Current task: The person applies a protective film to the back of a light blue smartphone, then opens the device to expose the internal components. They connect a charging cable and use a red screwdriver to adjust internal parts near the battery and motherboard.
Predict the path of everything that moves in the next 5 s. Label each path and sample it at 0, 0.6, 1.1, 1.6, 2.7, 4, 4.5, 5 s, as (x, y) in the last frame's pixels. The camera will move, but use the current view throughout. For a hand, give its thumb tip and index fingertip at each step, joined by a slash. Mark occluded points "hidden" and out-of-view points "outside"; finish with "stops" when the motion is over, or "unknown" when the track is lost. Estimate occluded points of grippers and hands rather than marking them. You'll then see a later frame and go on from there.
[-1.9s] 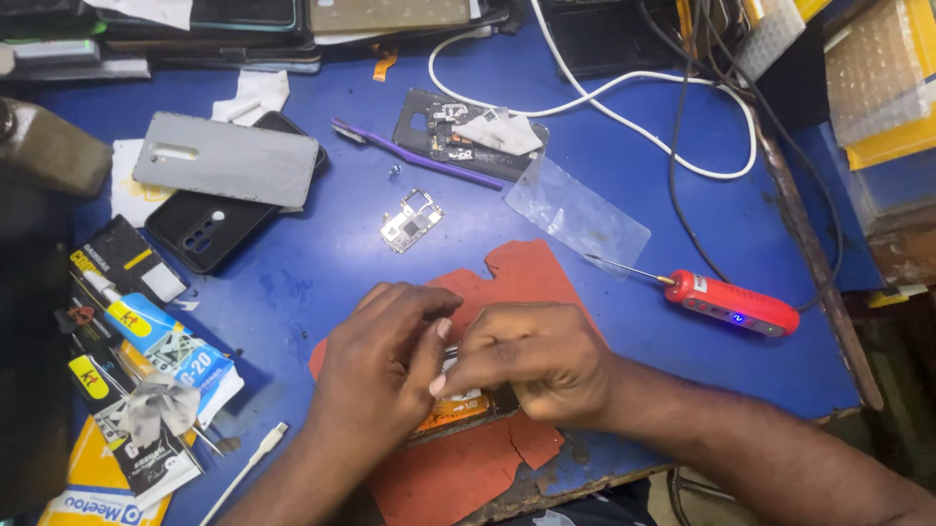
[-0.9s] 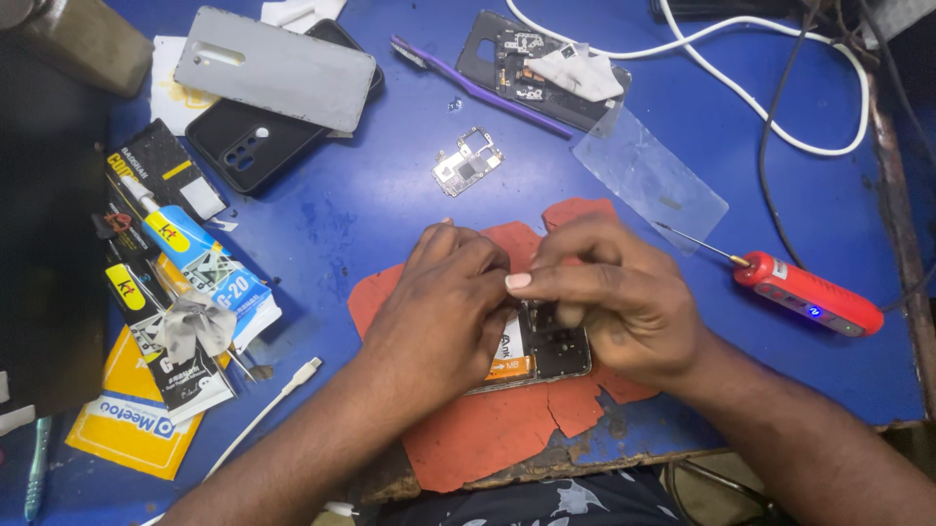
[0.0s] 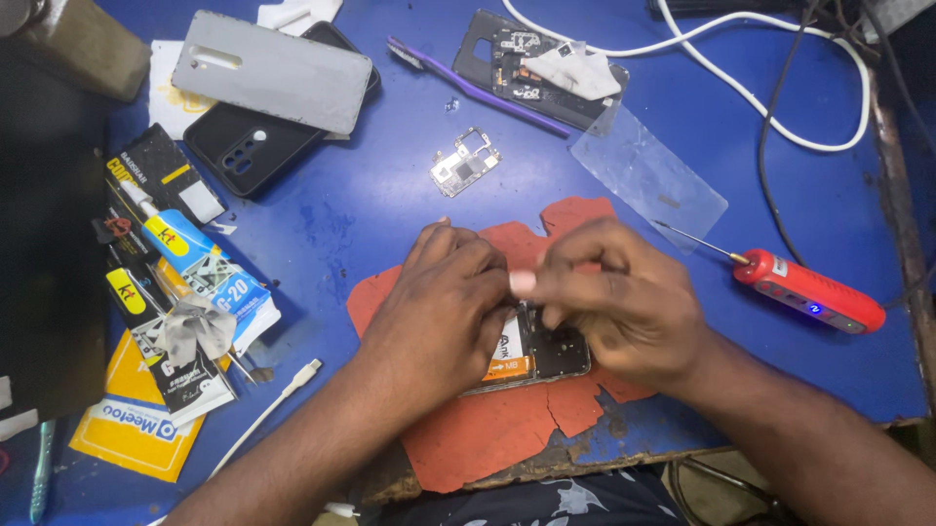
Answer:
small purple precision screwdriver: (531, 298) (534, 297) (533, 300) (600, 287) (588, 308) (555, 298) (558, 298) (563, 299)
left hand: (500, 311)/(508, 296) (501, 313)/(507, 295) (501, 307)/(504, 294) (504, 295)/(508, 284) (507, 313)/(510, 308) (501, 302)/(518, 295) (512, 306)/(530, 297) (542, 316)/(526, 301)
right hand: (578, 300)/(524, 280) (573, 307)/(525, 288) (584, 303)/(532, 282) (623, 281)/(618, 246) (605, 305)/(591, 307) (629, 325)/(574, 300) (627, 316)/(578, 297) (627, 308)/(583, 279)

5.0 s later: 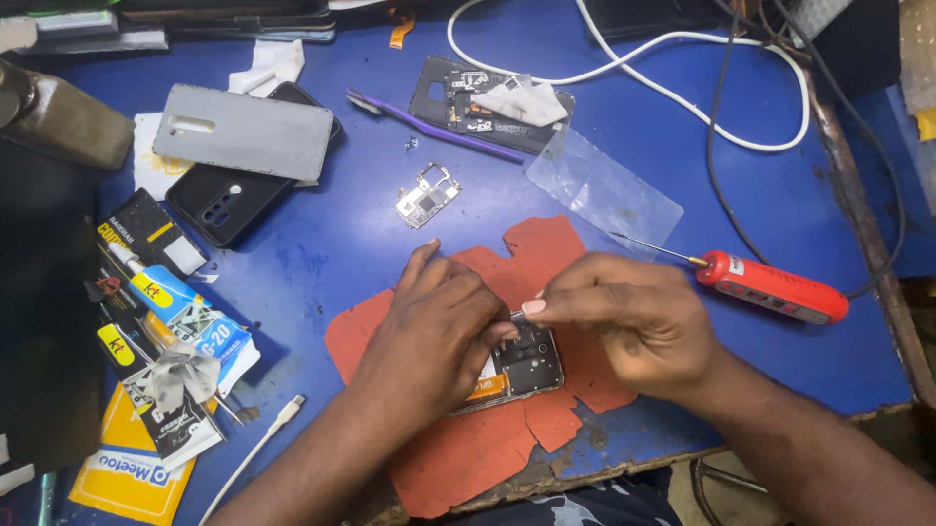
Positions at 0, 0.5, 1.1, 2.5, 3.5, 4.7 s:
small purple precision screwdriver: (524, 316) (532, 310) (561, 320) (520, 343) (523, 330) (554, 332)
left hand: (510, 334)/(494, 321) (495, 324)/(492, 313) (476, 319)/(478, 314) (439, 304)/(444, 293) (474, 321)/(477, 313) (471, 316)/(483, 306)
right hand: (588, 318)/(535, 295) (596, 321)/(531, 292) (590, 316)/(559, 280) (578, 344)/(521, 339) (596, 338)/(528, 325) (575, 318)/(563, 293)

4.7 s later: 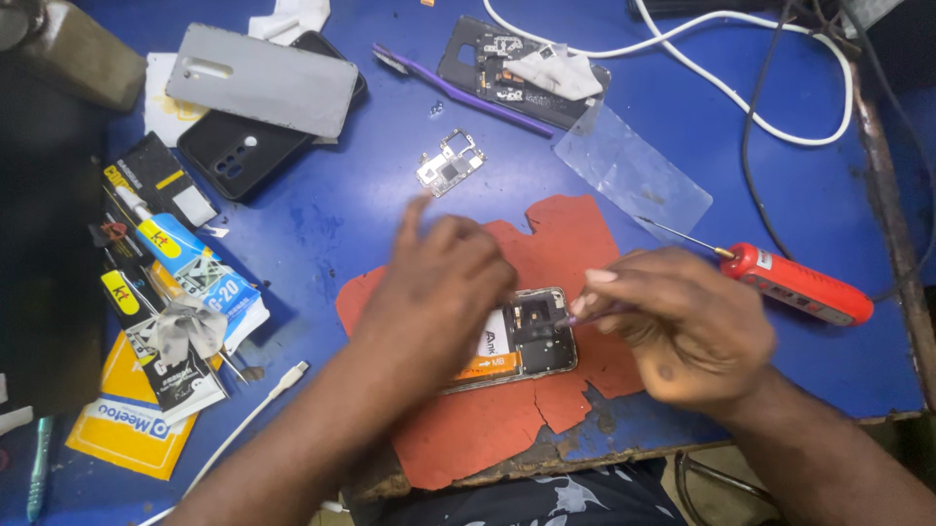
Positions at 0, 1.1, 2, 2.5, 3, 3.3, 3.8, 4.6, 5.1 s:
small purple precision screwdriver: (581, 317) (546, 354) (530, 374) (548, 352) (545, 345) (549, 341) (554, 342) (566, 343) (577, 351)
left hand: (489, 294)/(503, 285) (484, 297)/(482, 284) (494, 348)/(512, 302) (499, 345)/(514, 302) (496, 346)/(521, 305) (489, 347)/(519, 304) (492, 345)/(522, 305) (515, 342)/(521, 305) (520, 355)/(541, 329)
right hand: (602, 305)/(596, 277) (544, 375)/(535, 365) (590, 373)/(539, 372) (574, 366)/(549, 356) (589, 359)/(546, 350) (587, 359)/(548, 345) (585, 351)/(556, 335) (586, 350)/(570, 324) (614, 347)/(612, 324)

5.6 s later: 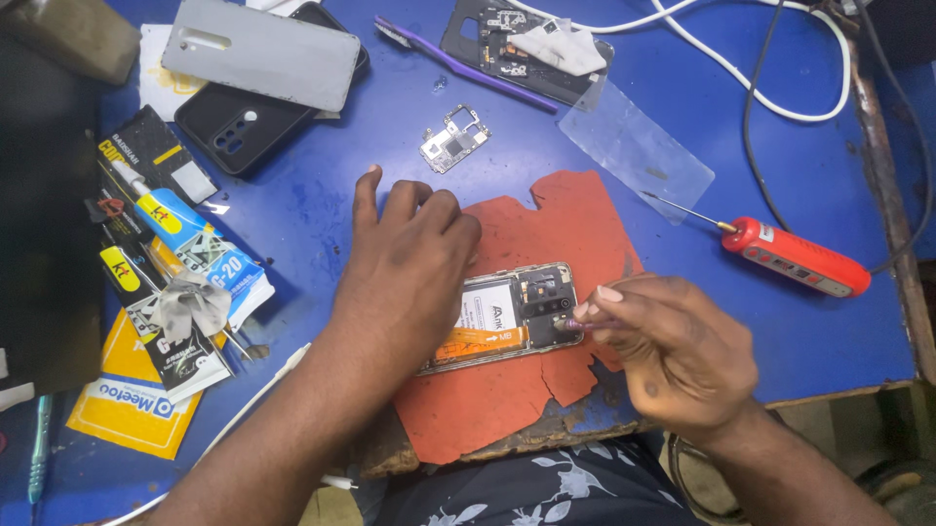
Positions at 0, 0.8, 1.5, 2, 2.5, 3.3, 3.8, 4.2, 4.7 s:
small purple precision screwdriver: (584, 324) (556, 319) (522, 328) (525, 316) (536, 317) (526, 314) (552, 318) (571, 321) (557, 332)
left hand: (450, 255)/(460, 246) (494, 316)/(509, 273) (493, 312)/(504, 276) (495, 312)/(506, 278) (490, 312)/(507, 274) (502, 309)/(512, 280) (503, 308)/(517, 286) (496, 298)/(510, 276) (444, 246)/(446, 236)
right hand: (601, 321)/(605, 289) (598, 324)/(570, 294) (570, 341)/(523, 324) (575, 327)/(529, 314) (562, 330)/(534, 309) (588, 330)/(528, 316) (588, 331)/(564, 301) (596, 322)/(603, 290) (579, 335)/(567, 308)

